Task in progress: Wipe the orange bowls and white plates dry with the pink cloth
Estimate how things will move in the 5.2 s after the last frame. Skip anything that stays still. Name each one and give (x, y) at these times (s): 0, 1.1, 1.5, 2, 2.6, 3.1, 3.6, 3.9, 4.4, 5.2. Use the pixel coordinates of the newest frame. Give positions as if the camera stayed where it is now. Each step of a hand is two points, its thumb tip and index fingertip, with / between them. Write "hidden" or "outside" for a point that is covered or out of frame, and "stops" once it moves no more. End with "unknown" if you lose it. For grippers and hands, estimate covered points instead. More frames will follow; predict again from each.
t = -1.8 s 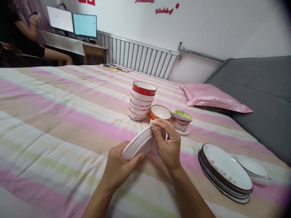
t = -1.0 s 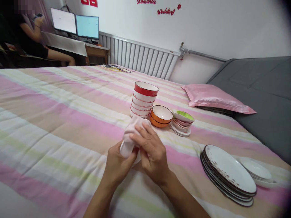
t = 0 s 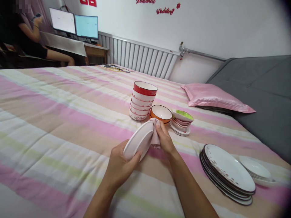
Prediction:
plain white plate: (139, 141) (141, 138) (134, 139) (139, 142) (136, 141) (137, 144) (136, 135) (135, 137) (132, 139) (132, 141)
pale pink cloth: (155, 134) (158, 140) (151, 147) (148, 132) (135, 139) (140, 136) (123, 151) (128, 160) (132, 174) (162, 122)
left hand: (140, 150)/(139, 148) (138, 151)/(136, 143) (131, 143)/(131, 135) (139, 149)/(143, 139) (139, 150)/(141, 143) (140, 152)/(143, 145) (139, 162)/(139, 142) (136, 164)/(137, 144) (138, 145)/(129, 135) (129, 139)/(120, 130)
right hand: (156, 123)/(152, 119) (157, 126)/(155, 129) (147, 131)/(148, 132) (152, 129)/(149, 120) (139, 144)/(131, 138) (146, 139)/(137, 132) (131, 158)/(118, 155) (132, 161)/(119, 159) (136, 172)/(124, 176) (164, 125)/(160, 118)

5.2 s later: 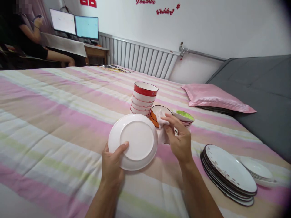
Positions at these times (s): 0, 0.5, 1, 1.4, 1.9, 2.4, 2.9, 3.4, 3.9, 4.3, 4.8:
plain white plate: (133, 142) (130, 140) (118, 133) (121, 133) (133, 141) (134, 143) (136, 140) (123, 137) (130, 140) (140, 149) (141, 139)
pale pink cloth: (162, 123) (149, 123) (128, 143) (127, 166) (141, 130) (139, 130) (127, 149) (130, 155) (143, 132) (145, 132) (124, 159)
left hand: (129, 140)/(121, 131) (121, 140)/(114, 130) (110, 139)/(113, 131) (112, 137)/(114, 130) (120, 137)/(125, 133) (122, 138)/(127, 134) (115, 137)/(128, 132) (97, 137)/(113, 128) (107, 136)/(118, 128) (124, 138)/(133, 135) (120, 137)/(133, 137)
right hand: (164, 125)/(161, 119) (154, 133)/(146, 126) (130, 157)/(120, 156) (135, 164)/(125, 164) (138, 140)/(142, 120) (142, 139)/(137, 126) (131, 159)/(123, 150) (137, 164)/(128, 158) (147, 137)/(140, 131) (147, 137)/(142, 132) (127, 162)/(119, 159)

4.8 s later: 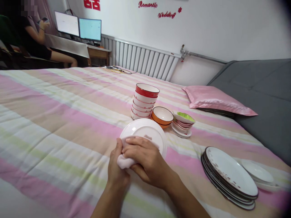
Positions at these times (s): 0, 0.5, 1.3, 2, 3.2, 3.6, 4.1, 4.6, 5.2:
plain white plate: (143, 139) (127, 138) (134, 141) (139, 167) (127, 139) (120, 136) (143, 120) (126, 137) (145, 147)
pale pink cloth: (126, 159) (124, 166) (156, 129) (140, 146) (153, 140) (146, 147) (165, 137) (137, 160) (153, 130)
left hand: (122, 136)/(135, 137) (102, 137)/(119, 130) (109, 135)/(119, 129) (135, 143)/(140, 156) (95, 140)/(110, 129) (86, 141)/(103, 126) (113, 133)/(123, 131) (121, 136)/(124, 131) (145, 147)/(142, 138)
right hand: (129, 161)/(122, 158) (126, 173)/(121, 169) (154, 132)/(157, 117) (134, 156)/(136, 135) (152, 127)/(147, 127) (146, 130)/(142, 132) (154, 136)/(158, 133) (144, 157)/(131, 151) (146, 136)/(158, 117)

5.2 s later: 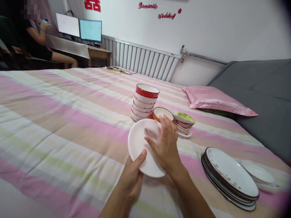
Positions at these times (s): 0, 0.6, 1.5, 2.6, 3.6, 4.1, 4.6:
plain white plate: (145, 148) (140, 144) (144, 139) (145, 153) (141, 146) (131, 144) (132, 144)
pale pink cloth: (153, 131) (147, 128) (138, 147) (159, 126) (135, 152) (147, 166) (164, 165)
left hand: (145, 148)/(142, 139) (142, 147)/(138, 137) (131, 144)/(138, 135) (128, 142)/(136, 138) (119, 138)/(134, 134) (110, 136)/(122, 130) (111, 137)/(120, 130)
right hand: (146, 136)/(158, 117) (151, 140)/(147, 124) (134, 167)/(133, 161) (155, 133)/(156, 123) (127, 178)/(118, 158) (152, 178)/(132, 173) (164, 166)/(155, 161)

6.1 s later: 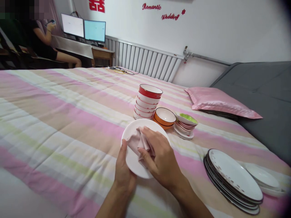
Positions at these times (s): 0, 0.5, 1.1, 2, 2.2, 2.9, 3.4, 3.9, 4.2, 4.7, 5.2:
plain white plate: (145, 148) (141, 144) (157, 163) (153, 159) (153, 159) (149, 152) (149, 155) (137, 144) (134, 142) (125, 139) (130, 140)
pale pink cloth: (142, 143) (142, 140) (163, 154) (153, 156) (153, 155) (147, 143) (150, 130) (147, 129) (149, 130) (145, 144) (127, 166)
left hand: (127, 139)/(134, 133) (132, 140)/(139, 135) (148, 146)/(153, 144) (143, 144)/(149, 140) (143, 144)/(150, 141) (132, 139)/(138, 134) (138, 141)/(142, 136) (120, 137)/(126, 131) (115, 136)/(121, 129) (105, 136)/(112, 127) (109, 137)/(129, 135)
right hand: (141, 148)/(140, 132) (144, 145)/(148, 144) (171, 131)/(171, 129) (151, 149)/(146, 136) (153, 146)/(149, 140) (136, 157)/(130, 138) (146, 139)/(142, 125) (146, 141)/(144, 125) (155, 141)/(145, 127) (151, 156)/(139, 142) (142, 180)/(120, 168)

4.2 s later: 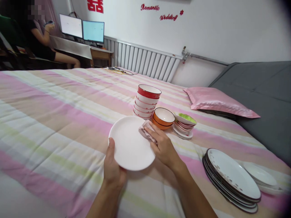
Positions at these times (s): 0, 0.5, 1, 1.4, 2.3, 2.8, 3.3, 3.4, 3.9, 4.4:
plain white plate: (133, 143) (124, 139) (129, 141) (136, 143) (149, 154) (131, 142) (126, 140) (125, 139) (128, 139) (139, 147)
pale pink cloth: (148, 130) (144, 144) (126, 167) (122, 159) (154, 129) (147, 136) (147, 137) (145, 141) (141, 168) (148, 130)
left hand: (114, 137)/(120, 130) (104, 137)/(111, 128) (108, 138)/(128, 135) (110, 143)/(128, 140) (135, 143)/(143, 138) (110, 139)/(119, 131) (102, 139)/(113, 129) (101, 138)/(112, 129) (103, 138)/(120, 129) (123, 142)/(133, 134)
right hand: (154, 141)/(144, 127) (150, 156)/(138, 142) (141, 180)/(119, 169) (133, 172)/(116, 154) (155, 137)/(152, 121) (147, 145)/(146, 129) (151, 148)/(142, 134) (149, 150)/(139, 140) (149, 168)/(133, 163) (153, 144)/(149, 123)

